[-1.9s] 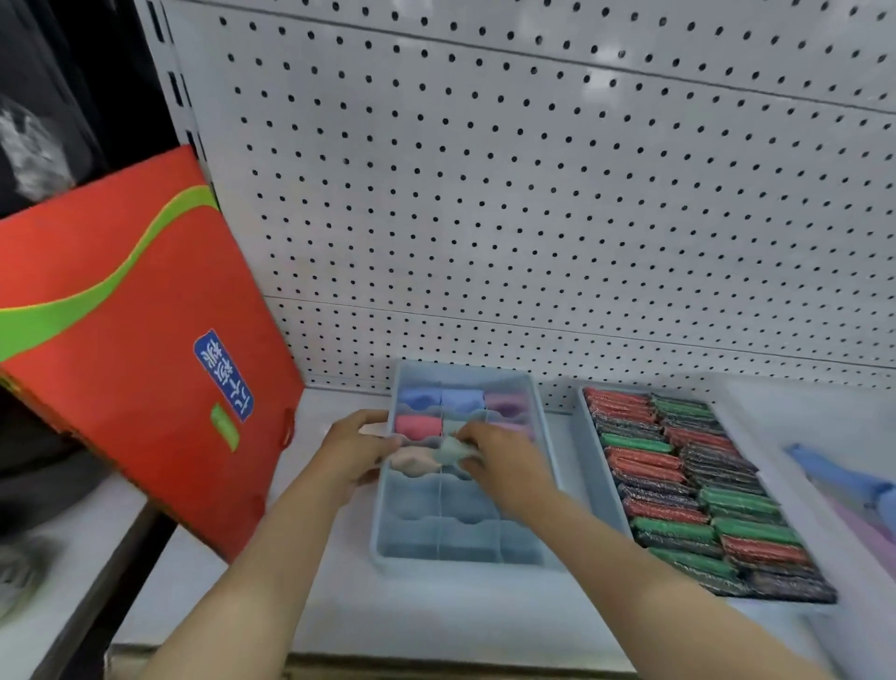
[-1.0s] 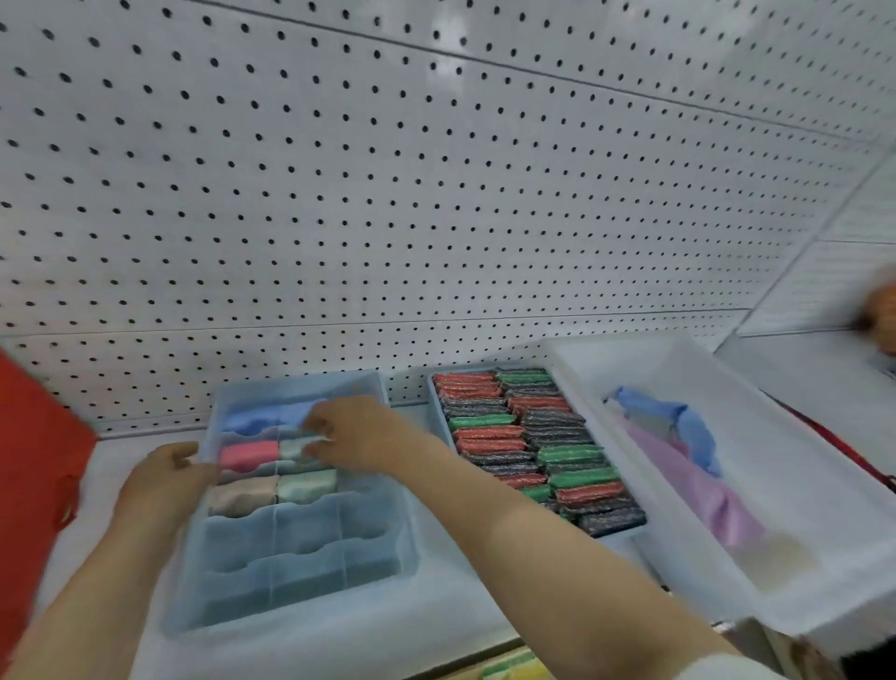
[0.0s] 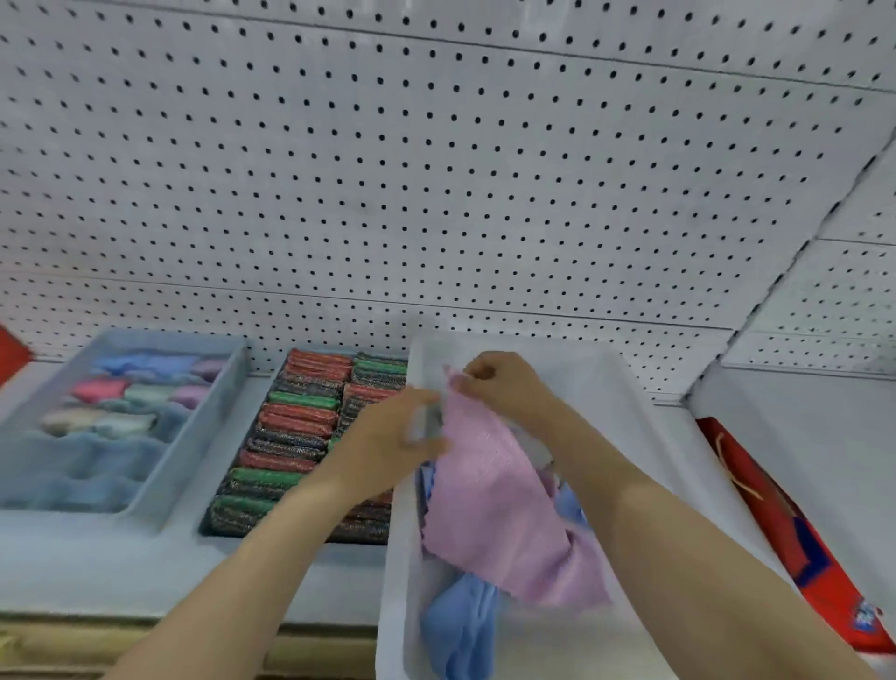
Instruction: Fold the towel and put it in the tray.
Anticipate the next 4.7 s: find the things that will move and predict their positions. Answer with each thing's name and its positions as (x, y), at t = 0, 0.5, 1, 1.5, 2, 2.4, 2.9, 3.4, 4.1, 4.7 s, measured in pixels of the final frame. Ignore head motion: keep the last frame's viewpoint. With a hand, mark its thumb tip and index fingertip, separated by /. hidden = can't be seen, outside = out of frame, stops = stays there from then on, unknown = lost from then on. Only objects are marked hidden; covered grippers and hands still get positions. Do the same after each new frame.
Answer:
pink cloth: (497, 505) (430, 340) (343, 273) (276, 218) (264, 208) (124, 264) (208, 236) (265, 192) (159, 90) (90, 211)
left hand: (452, 438)/(450, 390) (408, 287)/(394, 289) (295, 157)/(285, 163) (291, 117)/(282, 124) (218, 109)/(238, 111) (196, 114)/(208, 117) outside/(262, 47) (256, 69)/(274, 58) (210, 7)/outside (264, 79)/(280, 77)
right hand: (451, 380)/(467, 388) (536, 234)/(541, 228) (496, 142)/(495, 158) (404, 120)/(399, 140) (470, 82)/(443, 94) (335, 124)/(308, 119) (329, 91)/(329, 97) (394, 84)/(421, 47) (370, 63)/(356, 80) (238, 92)/(224, 83)

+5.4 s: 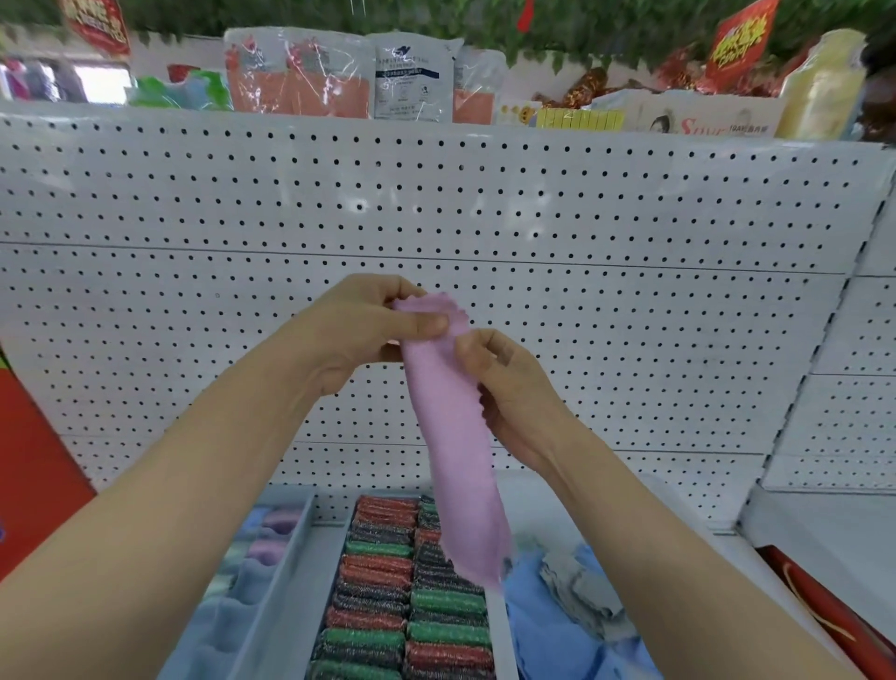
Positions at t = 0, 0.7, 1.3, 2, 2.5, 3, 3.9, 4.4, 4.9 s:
pink cloth: (456, 437) (382, 356) (388, 397) (389, 459) (408, 418) (408, 389) (339, 427) (389, 431) (424, 415)
left hand: (445, 325)/(438, 316) (358, 231)/(355, 219) (377, 283)/(382, 276) (373, 344)/(376, 340) (397, 412)/(417, 404) (406, 393)/(403, 378) (327, 431)/(325, 382) (376, 417)/(372, 420) (401, 407)/(405, 392)
right hand: (440, 344)/(454, 349) (421, 448)/(413, 455) (394, 526)/(408, 502) (382, 465)/(370, 445) (382, 359)/(380, 354) (403, 328)/(400, 338) (333, 448)/(339, 402) (389, 414)/(396, 400) (426, 408)/(418, 393)

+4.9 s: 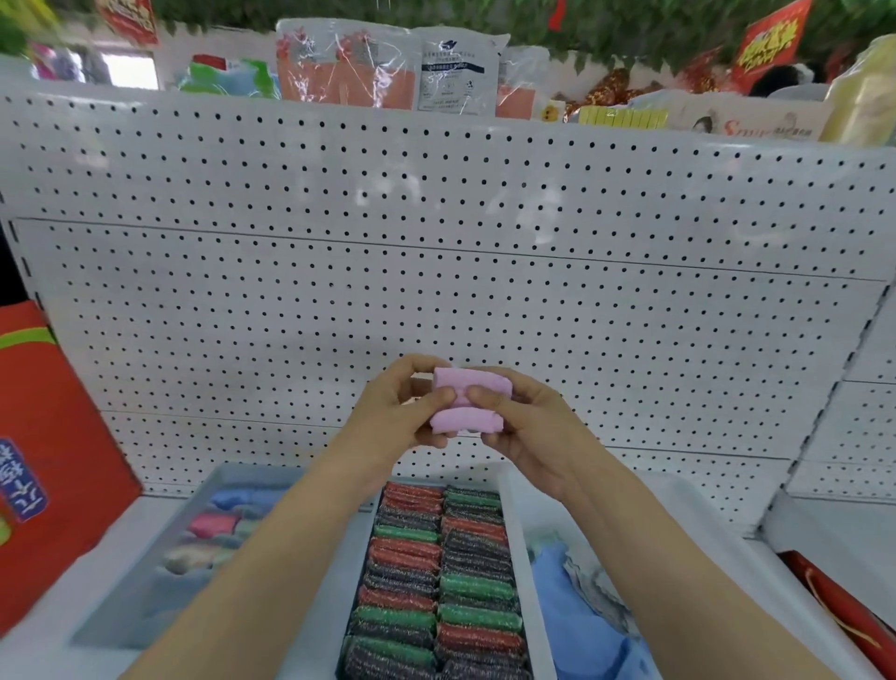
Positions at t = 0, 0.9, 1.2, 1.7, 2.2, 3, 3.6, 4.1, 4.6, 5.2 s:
pink cloth: (469, 401) (232, 505) (225, 536) (273, 547) (272, 560) (285, 559) stops
blue cloth: (571, 617) (571, 617) (571, 617) (571, 617) (571, 617) (571, 617) (588, 637) (615, 540) (596, 512) (542, 470)
left hand: (447, 392)/(452, 378) (188, 505)/(176, 490) (163, 536)/(173, 531) (169, 535)/(173, 523) (171, 532)/(174, 518) (489, 537)/(490, 511) (537, 567)/(550, 558) (624, 532)/(611, 448) (586, 477)/(585, 402) (532, 412)/(526, 398)
right hand: (471, 395)/(462, 379) (233, 517)/(244, 502) (222, 555)/(236, 531) (284, 549)/(289, 532) (285, 556)/(280, 560) (514, 497)/(520, 493) (548, 645)/(571, 635) (606, 474)/(594, 474) (590, 452)/(572, 453) (548, 418)/(554, 409)

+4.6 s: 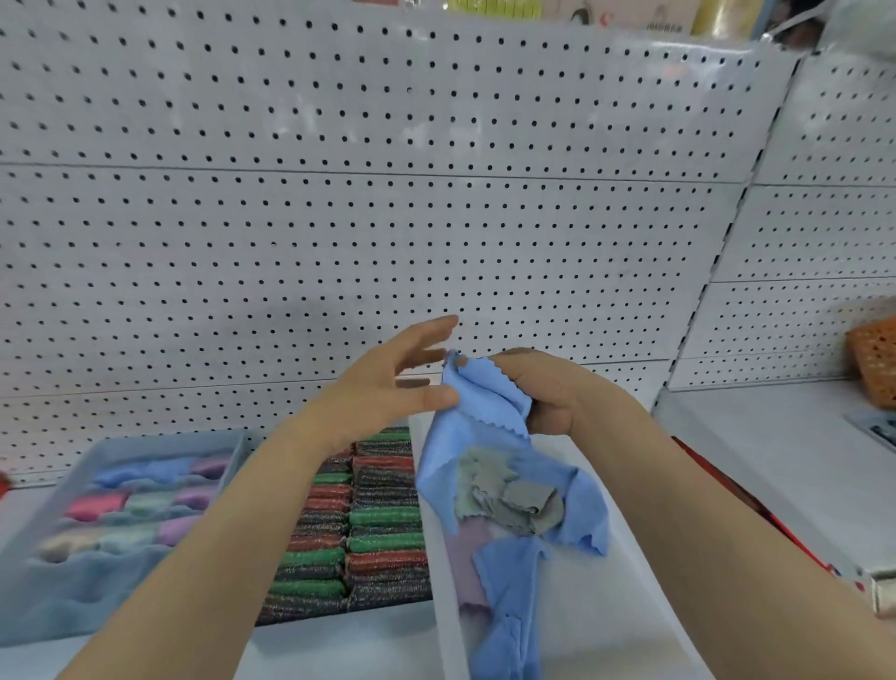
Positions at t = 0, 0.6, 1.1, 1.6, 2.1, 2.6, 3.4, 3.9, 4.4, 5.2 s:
blue cloth: (469, 428) (405, 395) (397, 401) (400, 339) (373, 329) (355, 289) (320, 344) (352, 331) (319, 345) (327, 314)
left hand: (460, 396)/(460, 323) (405, 339)/(401, 326) (382, 331)/(383, 300) (336, 289)/(333, 278) (312, 230)/(313, 236) (280, 180)/(294, 197) (297, 187)/(344, 221) (360, 229)/(351, 234) (335, 244)/(336, 245) (329, 341)/(330, 329)
right hand: (473, 373)/(457, 376) (421, 343)/(430, 334) (419, 362)/(429, 349) (440, 273)/(444, 262) (441, 241)/(435, 226) (446, 204)/(428, 203) (328, 257)/(320, 238) (348, 303)/(345, 283) (357, 350)/(348, 316) (310, 267)/(309, 258)

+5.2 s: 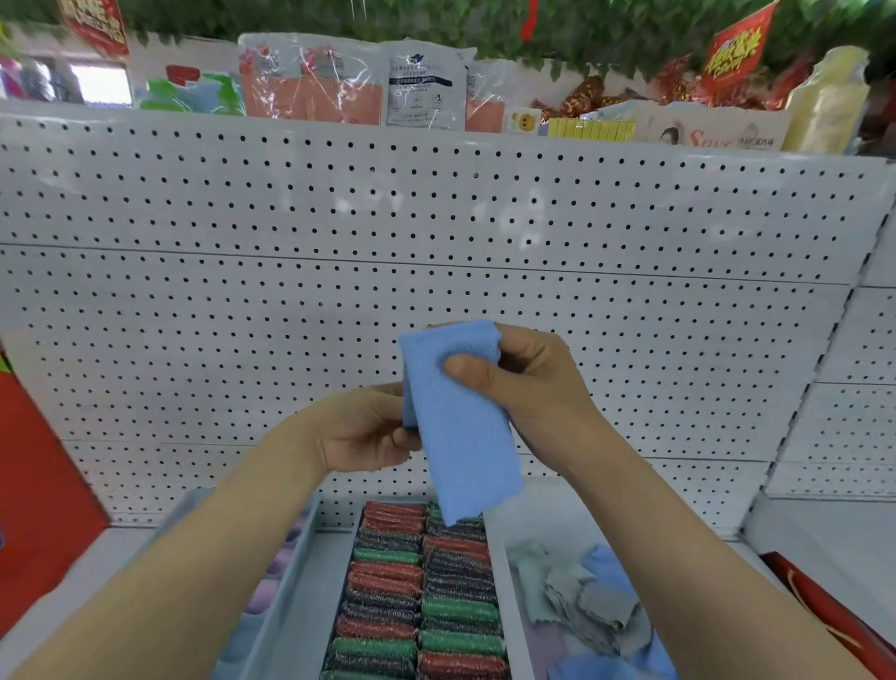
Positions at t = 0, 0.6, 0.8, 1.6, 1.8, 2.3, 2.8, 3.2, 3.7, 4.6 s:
blue cloth: (462, 418) (482, 397) (471, 418) (538, 445) (558, 453) (575, 435) (282, 484) (137, 580) (94, 631) (93, 641)
left hand: (432, 426)/(438, 417) (464, 394)/(465, 395) (452, 391)/(453, 389) (502, 425)/(499, 415) (513, 421)/(507, 420) (514, 396)/(514, 397) (305, 483)/(318, 445) (126, 586)/(133, 578) (120, 591)/(142, 573) (120, 596)/(136, 576)
right hand: (447, 371)/(444, 361) (477, 361)/(472, 353) (478, 410)/(490, 364) (523, 411)/(518, 420) (535, 410)/(520, 412) (546, 395)/(522, 395) (315, 481)/(327, 476) (157, 594)/(180, 582) (136, 617)/(133, 604) (108, 635)/(126, 620)

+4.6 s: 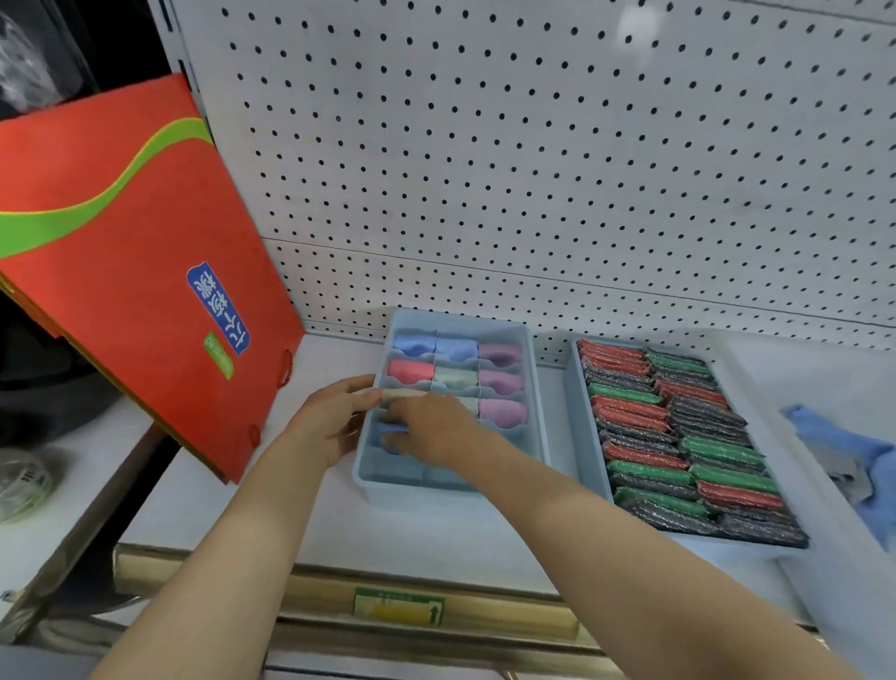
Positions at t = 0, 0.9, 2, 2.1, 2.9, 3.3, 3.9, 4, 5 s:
blue cloth: (391, 436) (564, 473) (564, 473) (564, 473) hidden hidden hidden hidden hidden
blue cloth: hidden (857, 589) outside outside outside outside outside outside outside
left hand: (382, 399)/(392, 384) (837, 468)/(834, 467) outside outside outside outside outside outside outside
right hand: (385, 431)/(388, 420) (846, 528)/(872, 522) outside outside outside outside outside outside outside

